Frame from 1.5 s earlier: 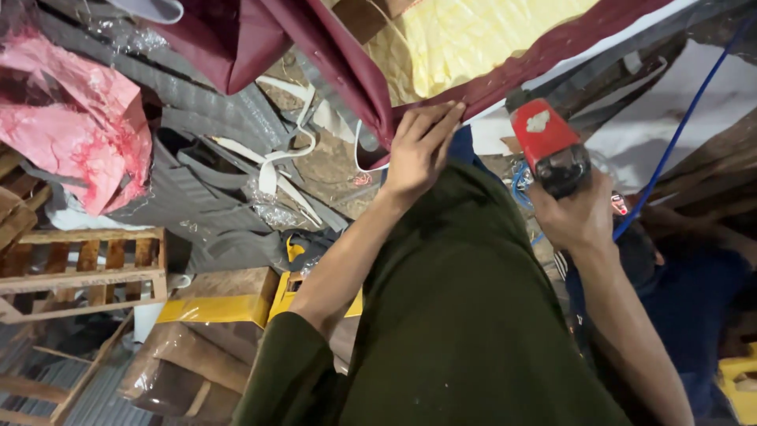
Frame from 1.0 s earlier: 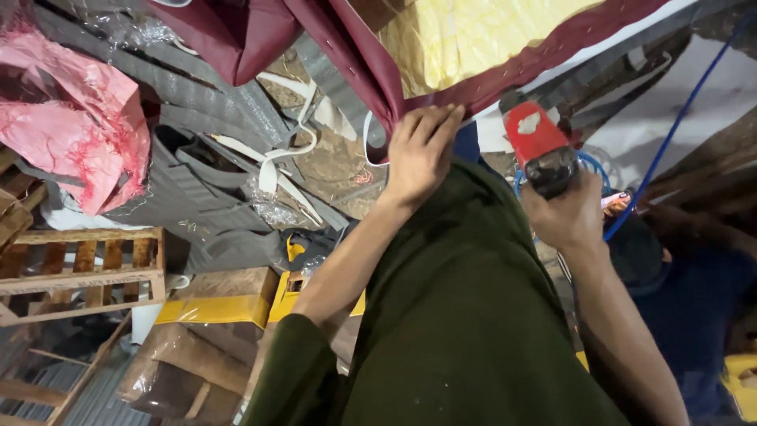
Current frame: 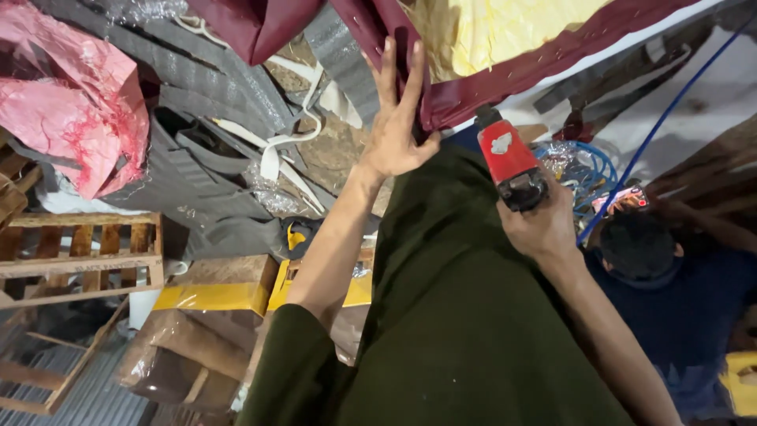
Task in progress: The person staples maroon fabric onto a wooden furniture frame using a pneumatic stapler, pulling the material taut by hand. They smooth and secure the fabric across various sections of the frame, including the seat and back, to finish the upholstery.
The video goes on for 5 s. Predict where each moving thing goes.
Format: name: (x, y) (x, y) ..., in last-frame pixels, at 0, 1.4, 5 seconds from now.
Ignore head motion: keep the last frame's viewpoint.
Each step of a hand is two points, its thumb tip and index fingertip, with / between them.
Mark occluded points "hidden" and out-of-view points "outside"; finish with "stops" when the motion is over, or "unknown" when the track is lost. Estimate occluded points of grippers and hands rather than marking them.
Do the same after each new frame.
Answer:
red pneumatic stapler: (507, 157) outside hidden
left hand: (432, 135)/(418, 49) outside unknown
right hand: (502, 196)/(512, 163) outside unknown

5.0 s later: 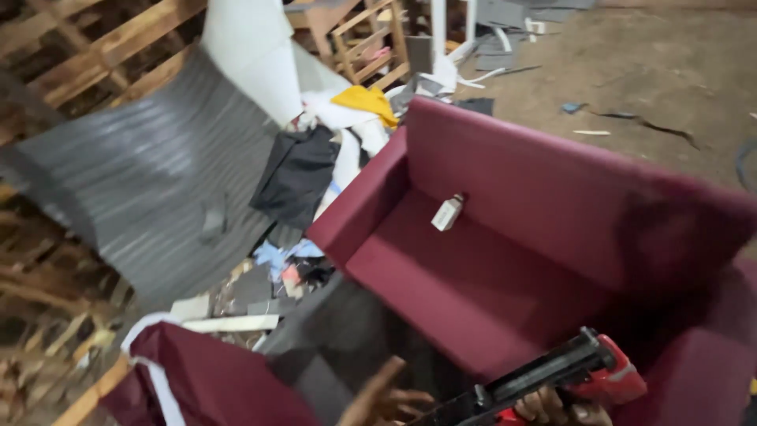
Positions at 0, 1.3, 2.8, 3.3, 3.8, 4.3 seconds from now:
red pneumatic stapler: (568, 373) outside outside outside outside outside
maroon upholstery fabric: (201, 379) (201, 379) outside outside outside outside
right hand: (605, 359)/(618, 346) outside outside outside outside outside

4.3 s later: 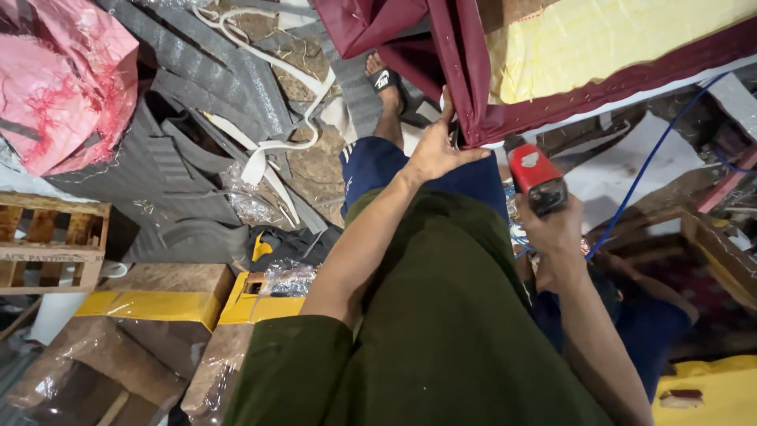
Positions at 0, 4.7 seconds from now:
red pneumatic stapler: (533, 174) (460, 123)
maroon upholstery fabric: (464, 71) outside
left hand: (486, 154)/(442, 83) (270, 199)/(268, 200)
right hand: (517, 197)/(526, 188) (462, 147)/(465, 138)

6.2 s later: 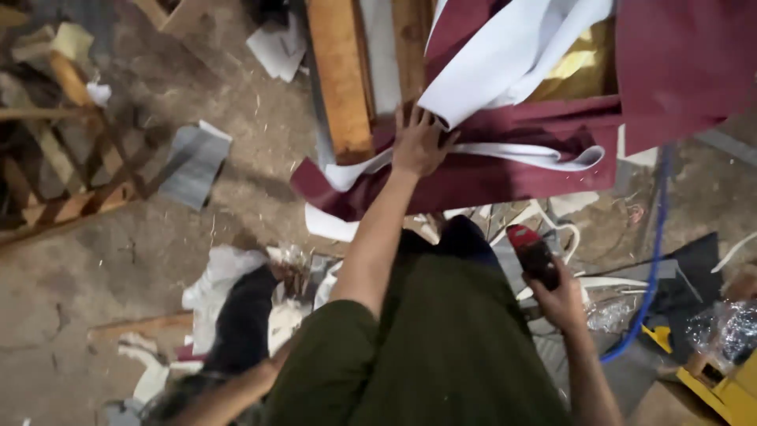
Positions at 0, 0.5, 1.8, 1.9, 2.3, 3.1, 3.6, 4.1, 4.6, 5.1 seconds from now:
red pneumatic stapler: (532, 254) (514, 192) (401, 181) (386, 188) (472, 228) (605, 194) (582, 172) (459, 197) (262, 149) outside
maroon upholstery fabric: (568, 112) (555, 125) (473, 143) (480, 144) (499, 138) (562, 125) (542, 117) (546, 124) outside outside
left hand: (458, 137)/(447, 113) (473, 146)/(457, 105) (320, 135)/(329, 137) (320, 131)/(330, 135) (336, 148)/(332, 141) (576, 141)/(598, 116) (550, 111)/(548, 88) (363, 211)/(363, 187) (155, 234)/(156, 227) (39, 31)/(43, 25)
right hand: (531, 280)/(541, 262) (499, 206)/(504, 207) (402, 206)/(409, 198) (391, 209)/(397, 197) (460, 252)/(468, 248) (586, 216)/(595, 212) (576, 194)/(583, 181) (450, 223)/(455, 209) (250, 152)/(260, 160) outside

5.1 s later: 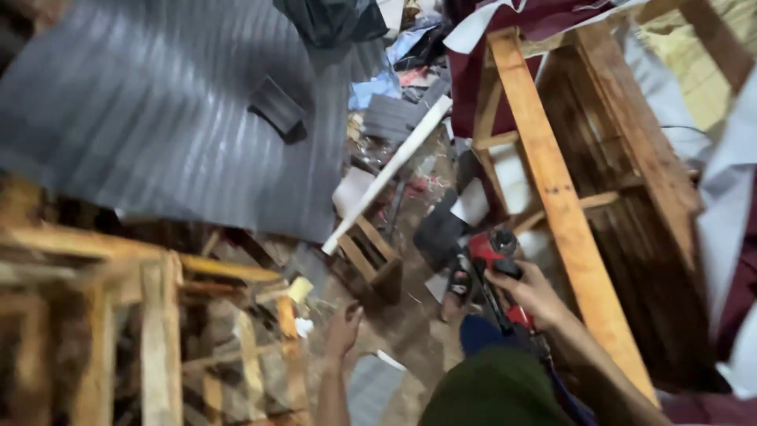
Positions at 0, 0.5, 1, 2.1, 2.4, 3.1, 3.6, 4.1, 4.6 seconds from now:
red pneumatic stapler: (497, 266) (665, 12) (671, 75) outside outside outside outside (557, 11) outside
maroon upholstery fabric: (731, 237) (731, 237) (731, 237) (565, 91) (561, 90) (571, 61) (576, 72) (575, 59) (571, 67)
left hand: (360, 317)/(356, 310) (440, 146)/(441, 140) outside outside outside outside (550, 18)/(549, 0) (523, 13)/(521, 7) (495, 36)/(481, 43)
right hand: (489, 277)/(491, 282) (675, 18)/(658, 26) (655, 78)/(651, 89) outside outside outside outside/(596, 3) (550, 12)/(556, 21) (538, 3)/(544, 10)

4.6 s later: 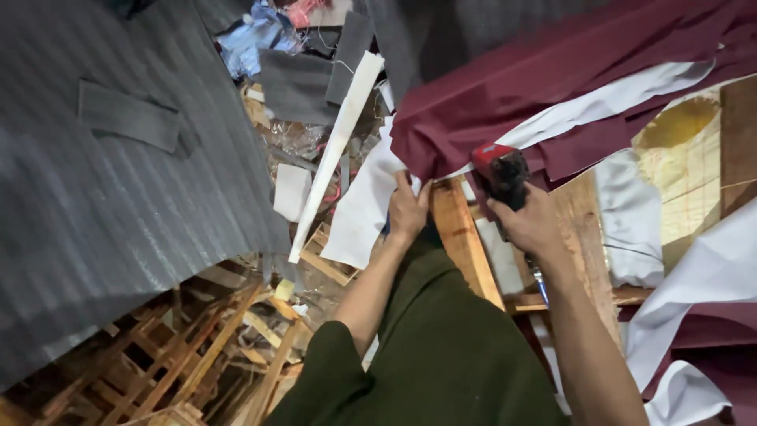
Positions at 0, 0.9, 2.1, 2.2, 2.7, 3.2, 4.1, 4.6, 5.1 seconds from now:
red pneumatic stapler: (502, 173) (472, 172) (529, 401) (516, 414) outside outside hidden hidden hidden
maroon upholstery fabric: (544, 95) (545, 98) outside outside (755, 377) (650, 340) (606, 355) (598, 344) (566, 317)
left hand: (430, 182)/(411, 171) (415, 175)/(411, 176) (676, 248)/(697, 225) (694, 299)/(716, 273) (649, 337)/(666, 317) (460, 342)/(456, 335) (472, 251)/(465, 221) (481, 236)/(474, 218) (542, 235)/(540, 221)
right hand: (492, 205)/(501, 197) (465, 197)/(469, 187) (521, 402)/(526, 401) (502, 413)/(505, 412) outside outside outside outside/(508, 421) (515, 374)/(503, 377)

